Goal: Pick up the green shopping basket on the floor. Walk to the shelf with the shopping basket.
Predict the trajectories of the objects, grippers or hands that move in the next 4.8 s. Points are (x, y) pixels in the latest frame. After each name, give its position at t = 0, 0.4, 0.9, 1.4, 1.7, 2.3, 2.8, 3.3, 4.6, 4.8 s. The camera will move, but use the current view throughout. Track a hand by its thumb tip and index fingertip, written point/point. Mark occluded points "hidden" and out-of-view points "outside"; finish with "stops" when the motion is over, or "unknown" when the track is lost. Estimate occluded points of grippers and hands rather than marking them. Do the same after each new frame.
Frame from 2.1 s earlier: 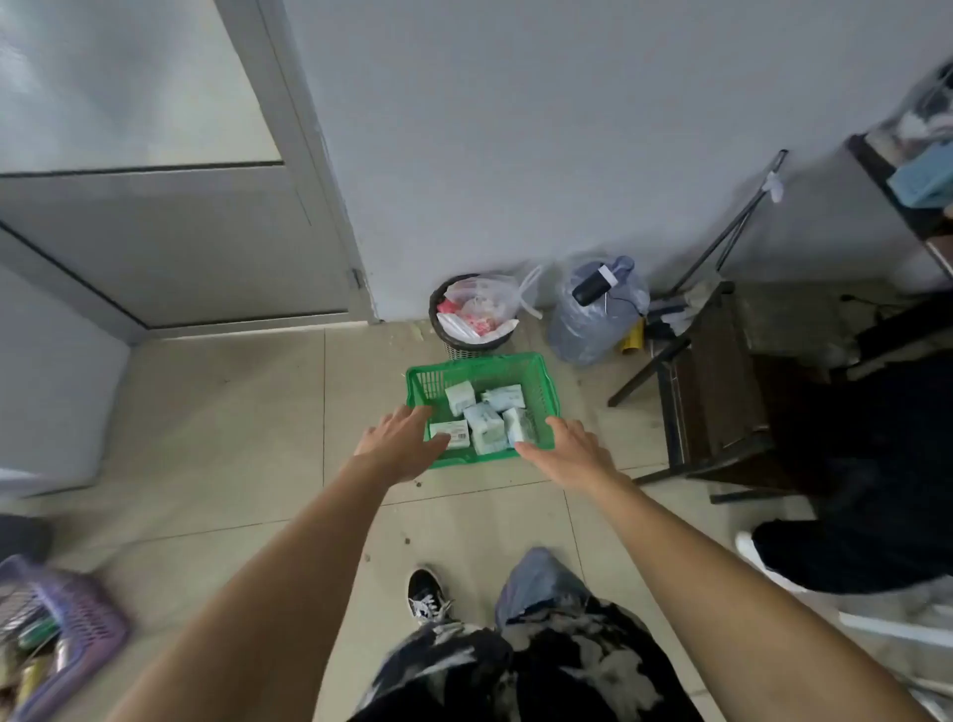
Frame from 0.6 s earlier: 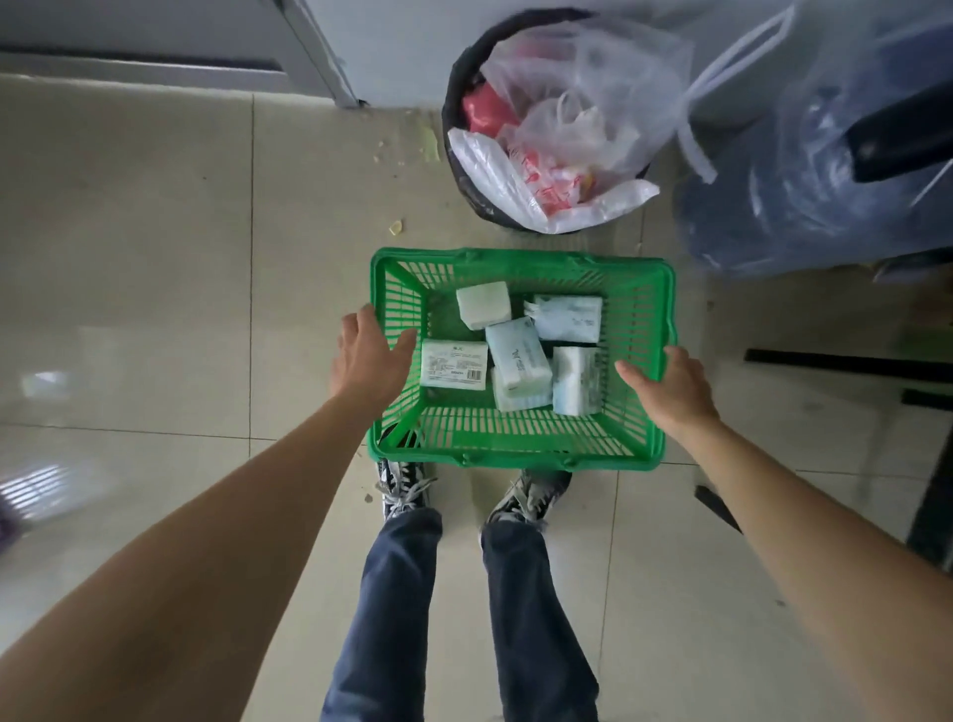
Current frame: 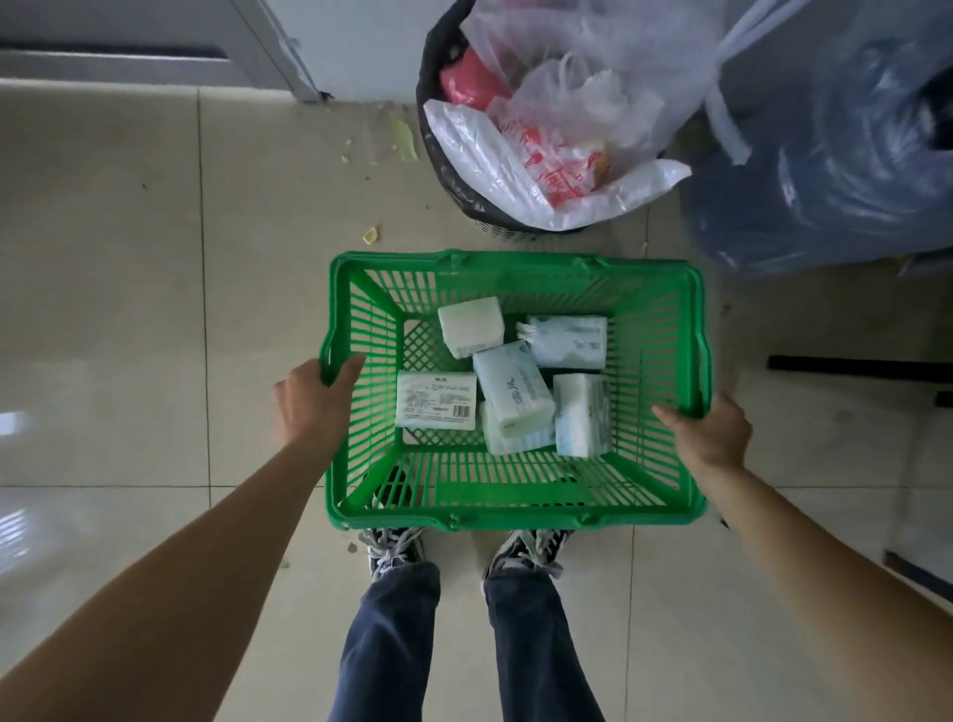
green shopping basket: (515, 392) (466, 429) hidden hidden hidden hidden hidden hidden hidden hidden
left hand: (359, 352)/(337, 395) (230, 347)/(207, 428) unknown
right hand: (655, 407)/(681, 410) (677, 453)/(701, 442) unknown

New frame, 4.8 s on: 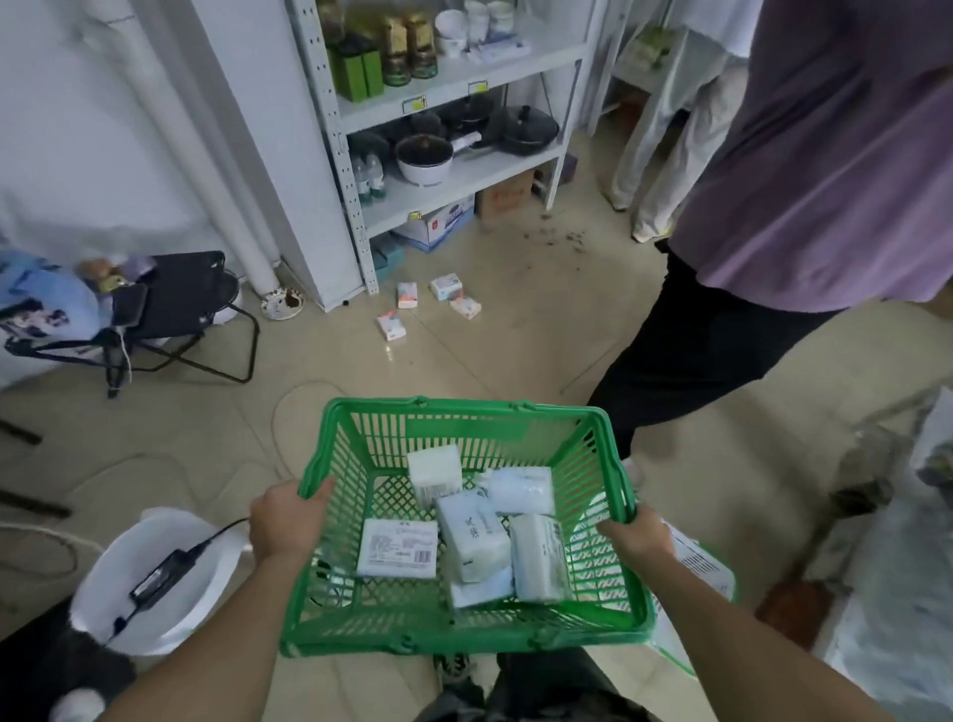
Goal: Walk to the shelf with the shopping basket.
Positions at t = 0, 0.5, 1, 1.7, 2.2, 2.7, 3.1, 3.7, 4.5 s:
green shopping basket: (468, 529) (489, 382) (474, 277) (506, 187) (528, 137) (569, 119) (577, 101) (573, 94) (532, 177)
left hand: (332, 478)/(318, 517) (382, 337)/(369, 361) (388, 238)/(378, 254) (439, 150)/(427, 163) (469, 110)/(458, 124) (513, 90)/(502, 100) (518, 81)/(514, 82) (516, 88)/(519, 93) (485, 185)/(488, 195)
right hand: (602, 531)/(613, 527) (593, 394)/(605, 396) (567, 290)/(577, 294) (580, 216)/(585, 216) (597, 157)/(598, 154) (629, 141)/(633, 143) (632, 117)/(638, 123) (614, 95)/(618, 100) (566, 165)/(571, 166)

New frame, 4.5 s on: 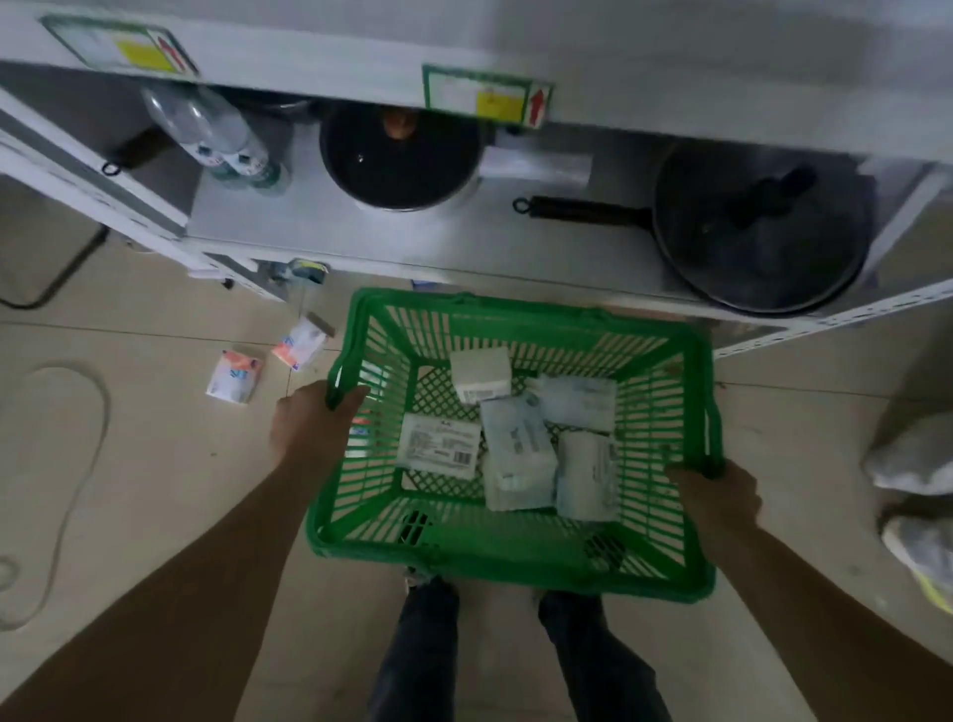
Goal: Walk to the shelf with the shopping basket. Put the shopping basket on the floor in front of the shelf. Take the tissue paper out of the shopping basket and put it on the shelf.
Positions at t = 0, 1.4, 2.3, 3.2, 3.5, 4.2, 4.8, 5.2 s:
green shopping basket: (518, 444) (483, 377) (490, 385) stops
white tissue pack with barcode: (439, 445) (439, 445) (445, 383) (446, 375) (436, 369) (408, 352) (388, 318) (331, 279)
pale blue tissue pack: (518, 441) (518, 441) (492, 374) (496, 360) (483, 353) (455, 338) (450, 304) (427, 283)
left hand: (362, 384)/(339, 420) (390, 335)/(377, 346) (449, 396)/(439, 365) (457, 387)/(442, 368) (448, 381)/(424, 366) (427, 364)/(413, 341) (408, 330)/(396, 308) (339, 275)/(351, 274)
right hand: (668, 467)/(691, 466) (579, 378)/(605, 386) (478, 368)/(502, 363) (482, 372)/(490, 358) (474, 364)/(476, 351) (441, 354)/(445, 324) (436, 327)/(443, 287) (414, 320)/(429, 254)

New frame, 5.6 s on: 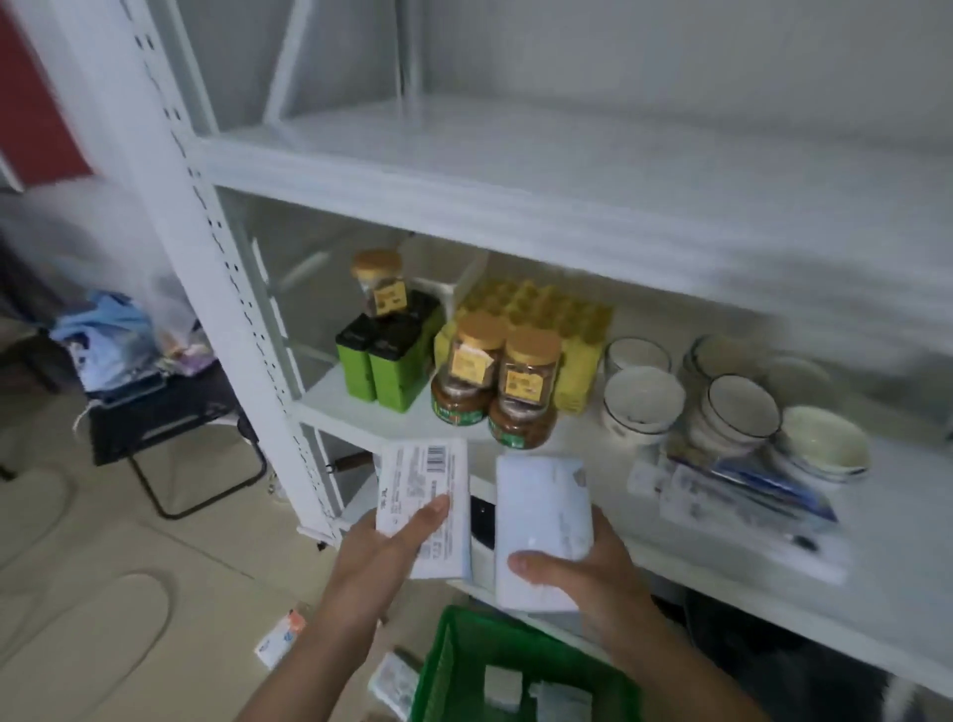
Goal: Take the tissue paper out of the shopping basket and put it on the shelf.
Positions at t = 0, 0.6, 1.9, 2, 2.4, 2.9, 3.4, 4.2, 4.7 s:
white tissue pack with barcode: (424, 506) (349, 205) (390, 77) (393, 81) (438, 93) (451, 85) (451, 87) (451, 87) hidden
pale blue tissue pack: (543, 531) (525, 231) (452, 68) (454, 68) (492, 88) (509, 84) (505, 89) (505, 89) hidden
left hand: (446, 496)/(433, 496) (368, 168)/(380, 223) (381, 43)/(398, 63) (371, 102)/(388, 71) (420, 112)/(424, 82) (435, 104)/(438, 75) (418, 59)/(404, 56) (517, 594)/(530, 540) (533, 696)/(516, 669)
right hand: (509, 582)/(536, 514) (458, 247)/(517, 235) (438, 35)/(487, 55) (424, 95)/(479, 61) (463, 123)/(522, 79) (479, 117)/(558, 77) (475, 112)/(526, 110) (623, 701)/(651, 671) outside

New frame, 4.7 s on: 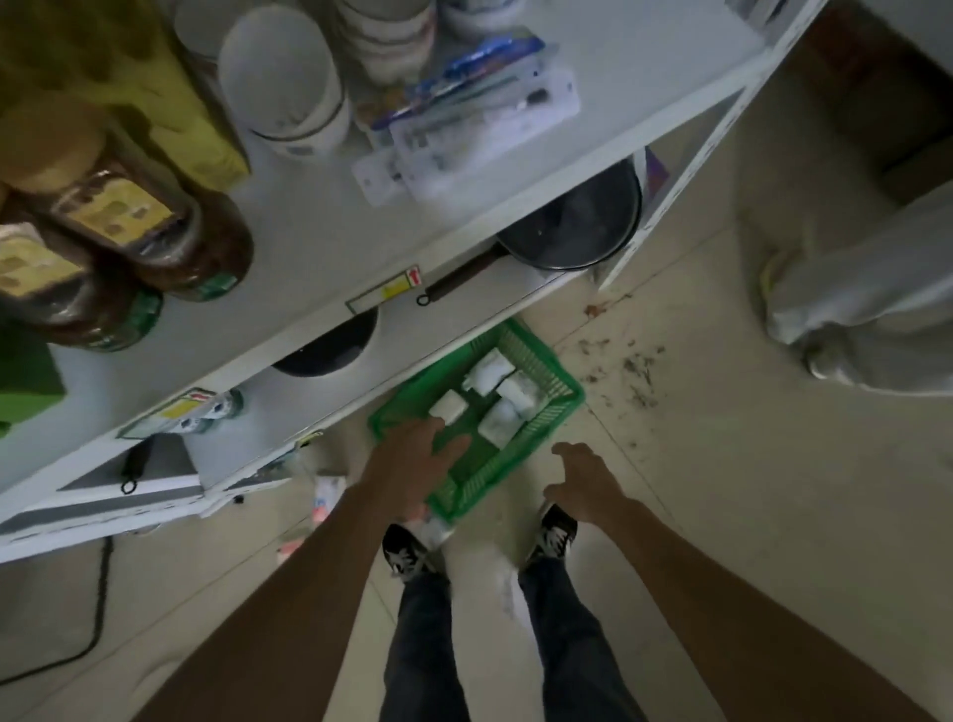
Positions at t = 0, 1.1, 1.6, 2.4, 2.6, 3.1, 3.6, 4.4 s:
white and pale green tissue pack: (448, 406) (453, 405) (463, 427) (459, 443) (460, 442) (451, 435) (446, 417) (367, 330)
pale blue tissue pack: (521, 393) (515, 391) (512, 394) (490, 420) (484, 420) (487, 422) (491, 405) (532, 295)
left hand: (466, 436)/(443, 427) (459, 421)/(438, 395) (467, 457)/(460, 426) (470, 453)/(456, 447) (470, 452)/(453, 449) (458, 445)/(450, 438) (452, 433)/(451, 420) (379, 386)/(389, 334)
right hand: (543, 488)/(552, 446) (514, 415)/(532, 386) (513, 418)/(529, 393) (490, 424)/(504, 401) (487, 424)/(489, 392) (481, 433)/(497, 402) (481, 415)/(498, 381) (493, 318)/(505, 225)

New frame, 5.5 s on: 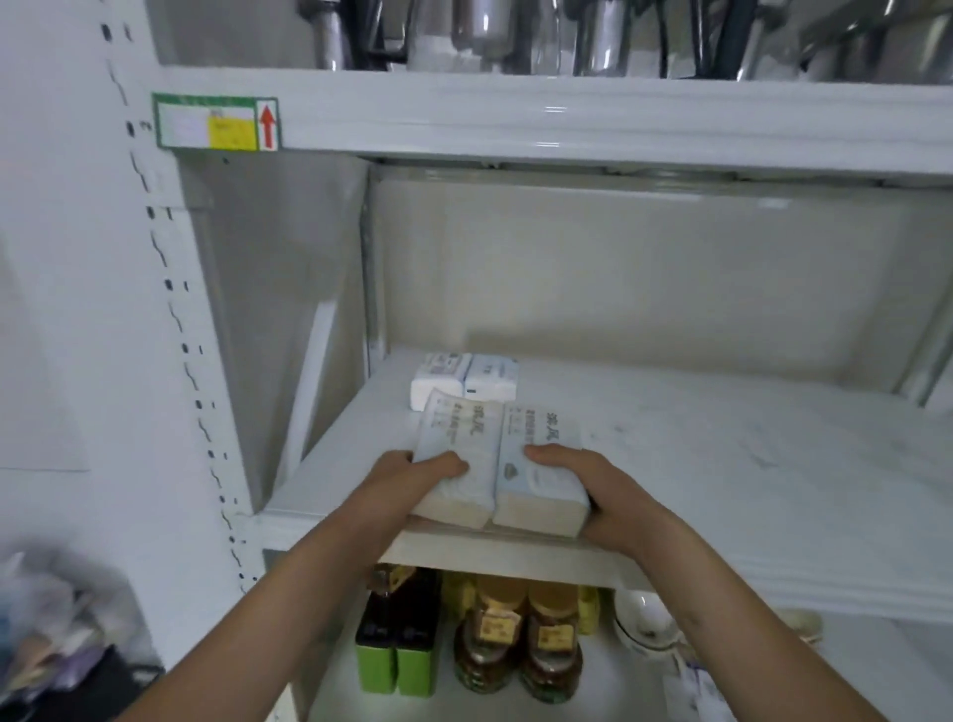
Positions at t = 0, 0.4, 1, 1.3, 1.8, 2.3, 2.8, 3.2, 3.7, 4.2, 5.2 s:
white and pale green tissue pack: (457, 459) (422, 441) (421, 430) (428, 413) (428, 408) (428, 408) hidden hidden hidden hidden hidden
pale blue tissue pack: (541, 467) (494, 442) (486, 435) (488, 416) (489, 414) (489, 414) hidden hidden hidden hidden hidden
left hand: (470, 469)/(462, 465) (432, 429)/(420, 440) (420, 461)/(399, 418) (425, 441)/(407, 403) (424, 437)/(385, 395) outside/(523, 717) outside outside outside outside outside
right hand: (523, 456)/(512, 449) (475, 429)/(484, 428) (477, 477)/(504, 420) (481, 453)/(513, 405) (490, 451)/(538, 414) outside outside outside outside outside outside

